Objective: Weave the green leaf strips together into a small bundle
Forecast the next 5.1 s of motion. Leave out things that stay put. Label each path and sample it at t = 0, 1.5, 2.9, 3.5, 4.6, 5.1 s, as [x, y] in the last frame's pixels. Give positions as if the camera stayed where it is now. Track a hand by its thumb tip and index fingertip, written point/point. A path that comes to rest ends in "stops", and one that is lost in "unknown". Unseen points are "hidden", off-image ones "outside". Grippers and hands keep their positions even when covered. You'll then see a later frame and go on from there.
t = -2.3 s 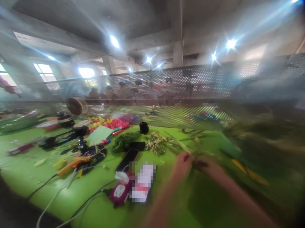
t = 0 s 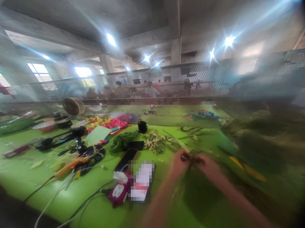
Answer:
left hand: [190, 163]/[191, 158] [190, 161]/[193, 158] [185, 152]/[181, 154] [185, 151]/[181, 154] [188, 155]/[187, 156] [191, 163]/[190, 160]
right hand: [195, 163]/[194, 163] [196, 158]/[197, 158] [200, 159]/[201, 162] [200, 154]/[201, 157] [194, 158]/[194, 159] [196, 158]/[196, 161]

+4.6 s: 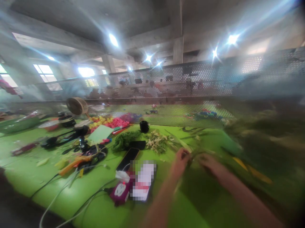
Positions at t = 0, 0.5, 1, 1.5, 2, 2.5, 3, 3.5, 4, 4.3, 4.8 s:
left hand: [191, 156]/[190, 156] [194, 163]/[192, 160] [196, 164]/[198, 165] [191, 158]/[190, 159] [192, 159]/[191, 159] [194, 161]/[193, 161] [192, 160]/[192, 160] [194, 162]/[191, 159] [194, 164]/[197, 162] [195, 162]/[199, 161] [197, 161]/[196, 163]
right hand: [197, 158]/[197, 160] [199, 159]/[198, 162] [201, 157]/[201, 158] [211, 151]/[209, 152] [199, 161]/[196, 157] [201, 158]/[199, 156] [197, 162]/[196, 161] [197, 161]/[198, 163] stops

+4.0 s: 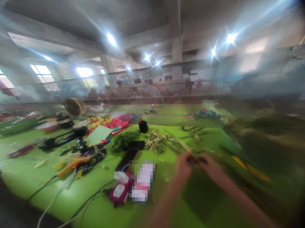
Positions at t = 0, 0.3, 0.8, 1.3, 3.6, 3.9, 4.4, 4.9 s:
left hand: [193, 163]/[196, 161] [194, 162]/[198, 160] [196, 161]/[195, 163] [194, 163]/[195, 160] [187, 152]/[186, 154] [185, 150]/[182, 153] [187, 152]/[183, 150] [193, 155]/[192, 156]
right hand: [198, 162]/[197, 162] [199, 161]/[198, 161] [198, 160]/[199, 161] [198, 159]/[198, 161] [198, 155]/[197, 157] [198, 157]/[199, 159] [197, 159]/[196, 156] [197, 157]/[195, 157]

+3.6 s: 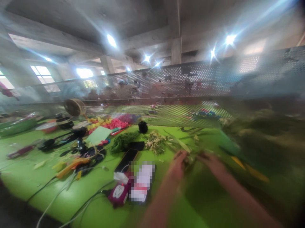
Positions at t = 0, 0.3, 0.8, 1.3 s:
left hand: [187, 152]/[185, 154] [184, 151]/[182, 154] [186, 152]/[183, 151] [192, 155]/[191, 156]

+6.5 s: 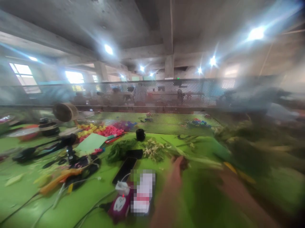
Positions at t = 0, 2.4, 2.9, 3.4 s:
bundle of green leaf strips: [184, 162] [197, 167] [196, 174] [196, 169]
long pale-tipped green leaf strip: [207, 162] [207, 154] [205, 175] [202, 150]
left hand: [184, 156]/[181, 157] [200, 171]/[203, 173] unknown
right hand: [213, 178]/[209, 171] [208, 160]/[207, 160] [203, 172]/[200, 172] [205, 167]/[203, 165]

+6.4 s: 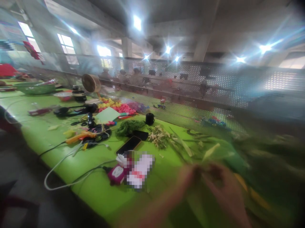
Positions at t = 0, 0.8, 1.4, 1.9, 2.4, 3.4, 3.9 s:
bundle of green leaf strips: [197, 172] [197, 172] [199, 173] [198, 170] [200, 171] [200, 172] [204, 175]
long pale-tipped green leaf strip: [207, 157] [200, 149] [201, 149] [199, 149] [206, 151] [213, 159] [216, 159]
left hand: [197, 173]/[202, 176] [202, 164]/[204, 167] [201, 164]/[203, 167] unknown

